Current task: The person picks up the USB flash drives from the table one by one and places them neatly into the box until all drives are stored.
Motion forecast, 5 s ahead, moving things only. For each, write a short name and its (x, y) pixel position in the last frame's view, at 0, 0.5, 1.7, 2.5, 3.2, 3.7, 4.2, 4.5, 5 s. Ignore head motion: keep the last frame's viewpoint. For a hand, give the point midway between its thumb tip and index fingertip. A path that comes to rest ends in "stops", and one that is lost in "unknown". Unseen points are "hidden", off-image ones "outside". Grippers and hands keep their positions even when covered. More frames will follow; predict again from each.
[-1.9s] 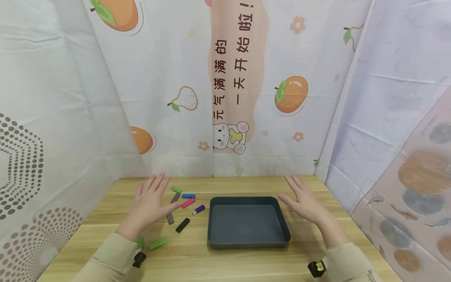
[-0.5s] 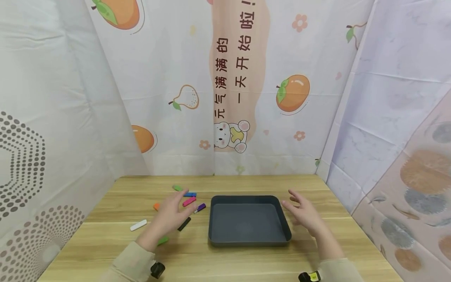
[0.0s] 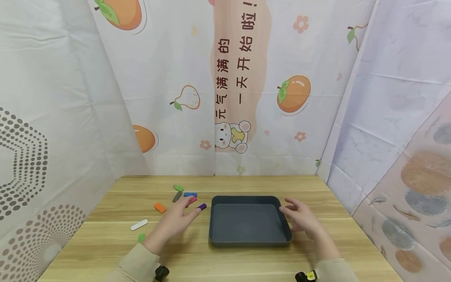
left hand: (196, 204) (197, 211) (198, 219) (192, 210) (177, 206) (166, 205) (157, 208) (152, 213) (142, 220)
right hand: (282, 206) (280, 211) (283, 217) stops

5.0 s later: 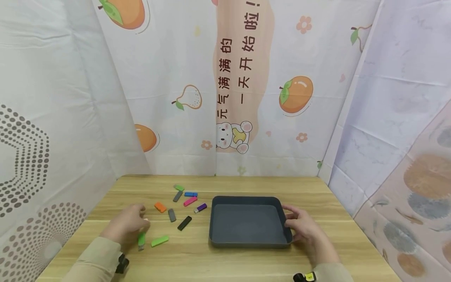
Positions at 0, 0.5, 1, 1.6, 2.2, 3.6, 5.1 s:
white USB flash drive: hidden (142, 222) (142, 221) (143, 221) (144, 216) (168, 199) (205, 196)
left hand: (143, 219) (136, 223) (134, 226) (134, 227) (138, 221) (162, 204) (200, 200)

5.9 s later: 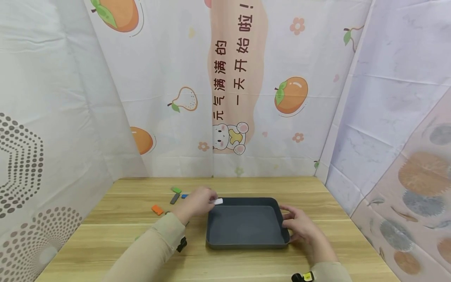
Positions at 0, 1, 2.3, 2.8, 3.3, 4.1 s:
white USB flash drive: (217, 201) (223, 204) (224, 210) stops
left hand: (213, 205) (219, 207) (218, 212) stops

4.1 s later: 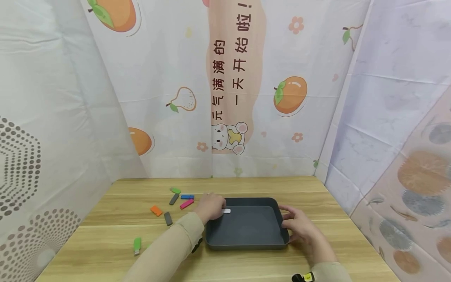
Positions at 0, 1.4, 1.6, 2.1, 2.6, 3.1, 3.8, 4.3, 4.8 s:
left hand: (220, 213) (219, 197) (214, 196) (205, 193) (194, 194) (184, 194) (173, 198) (168, 200) (162, 205)

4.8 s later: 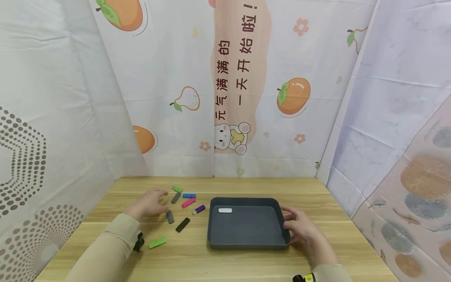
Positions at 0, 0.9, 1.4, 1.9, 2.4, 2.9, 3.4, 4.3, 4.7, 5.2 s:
orange USB flash drive: (160, 210) (161, 210) (161, 210) (160, 211) (160, 211) (160, 212) (160, 212) (161, 209) (164, 199) (170, 194)
left hand: (165, 203) (158, 213) (156, 215) (153, 217) (152, 217) (151, 217) (151, 217) (155, 213) (160, 205) (166, 198)

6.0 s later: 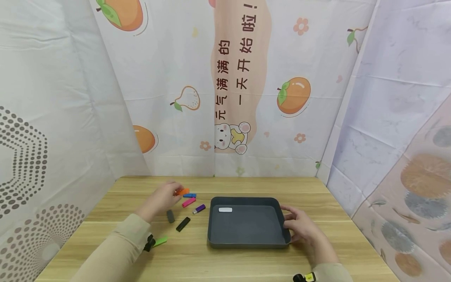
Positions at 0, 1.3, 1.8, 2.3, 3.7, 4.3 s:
orange USB flash drive: (183, 192) (201, 193) (208, 194) (215, 197) (225, 209) (227, 212)
left hand: (179, 196) (199, 197) (206, 199) (211, 202) (222, 215) (224, 217)

